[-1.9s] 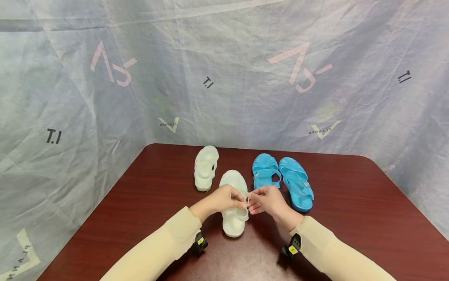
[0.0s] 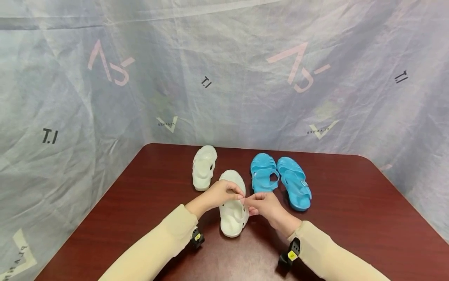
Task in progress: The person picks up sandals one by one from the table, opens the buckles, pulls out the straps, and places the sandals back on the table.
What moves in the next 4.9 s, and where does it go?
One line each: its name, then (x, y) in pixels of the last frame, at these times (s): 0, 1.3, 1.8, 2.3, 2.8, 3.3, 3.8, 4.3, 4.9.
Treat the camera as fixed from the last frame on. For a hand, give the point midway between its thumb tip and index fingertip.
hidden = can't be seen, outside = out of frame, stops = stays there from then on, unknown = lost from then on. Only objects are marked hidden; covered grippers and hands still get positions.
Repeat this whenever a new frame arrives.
left hand: (244, 198) (243, 195) (242, 198) (244, 198) (239, 196) (232, 193) (237, 199) (243, 201) (241, 200)

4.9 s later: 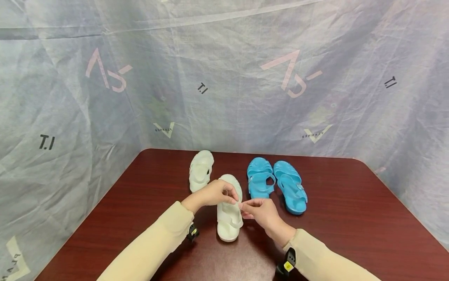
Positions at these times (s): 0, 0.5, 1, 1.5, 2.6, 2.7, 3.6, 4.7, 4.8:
white sandal: (229, 208) (229, 207) (229, 208) (229, 207) (229, 206) (229, 206) (228, 203) (230, 193) (230, 192)
left hand: (237, 204) (230, 197) (228, 191) (218, 188) (222, 214) (222, 215) (227, 214) (228, 203) (229, 202)
right hand: (241, 206) (241, 206) (243, 204) (244, 207) (239, 216) (238, 218) (235, 217) (236, 205) (236, 204)

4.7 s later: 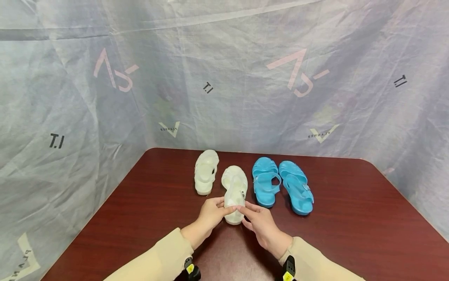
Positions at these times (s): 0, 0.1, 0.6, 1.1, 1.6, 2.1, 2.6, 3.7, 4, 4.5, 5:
white sandal: (235, 193) (235, 192) (236, 187) (236, 183) (236, 180) (236, 179) (236, 176) stops
left hand: (234, 203) (234, 202) (235, 197) (235, 193) (235, 190) (235, 187) (235, 184) (232, 180) (232, 180) (232, 179) (229, 176)
right hand: (242, 205) (242, 204) (243, 199) (242, 194) (243, 191) (243, 188) (242, 185) (242, 181) (242, 181) (243, 180) (246, 176)

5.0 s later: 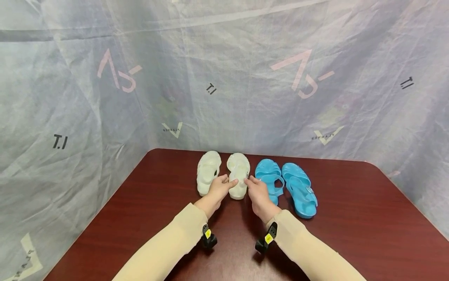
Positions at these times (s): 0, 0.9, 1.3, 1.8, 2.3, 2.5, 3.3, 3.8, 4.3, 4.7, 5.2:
left hand: (232, 177) (238, 169) (246, 169) (255, 171) (263, 176) (265, 180) (267, 188) stops
right hand: (249, 178) (258, 171) (269, 170) (281, 172) (284, 177) (283, 177) (283, 182) (282, 183) (283, 182) stops

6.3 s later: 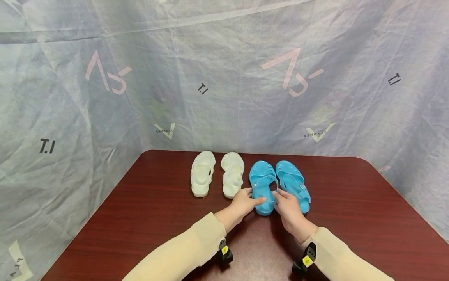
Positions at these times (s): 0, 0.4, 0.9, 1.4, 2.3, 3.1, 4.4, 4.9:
blue sandal: (263, 187) (263, 189) (264, 191) (264, 194) (265, 200) (266, 205) stops
left hand: (259, 193) (260, 196) (259, 198) (260, 201) (261, 208) (262, 214) (256, 217) (256, 217)
right hand: (278, 191) (277, 195) (275, 199) (275, 203) (277, 209) (278, 214) (270, 184) (257, 188)

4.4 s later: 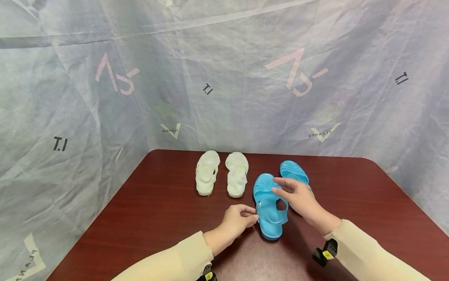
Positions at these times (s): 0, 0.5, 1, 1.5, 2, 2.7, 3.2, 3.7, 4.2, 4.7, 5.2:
left hand: (259, 216) (259, 216) (258, 215) (258, 214) (258, 210) (259, 216) (259, 216) (259, 214) (258, 211) (258, 211) (259, 204)
right hand: (274, 183) (260, 187) (258, 202) (259, 205) stops

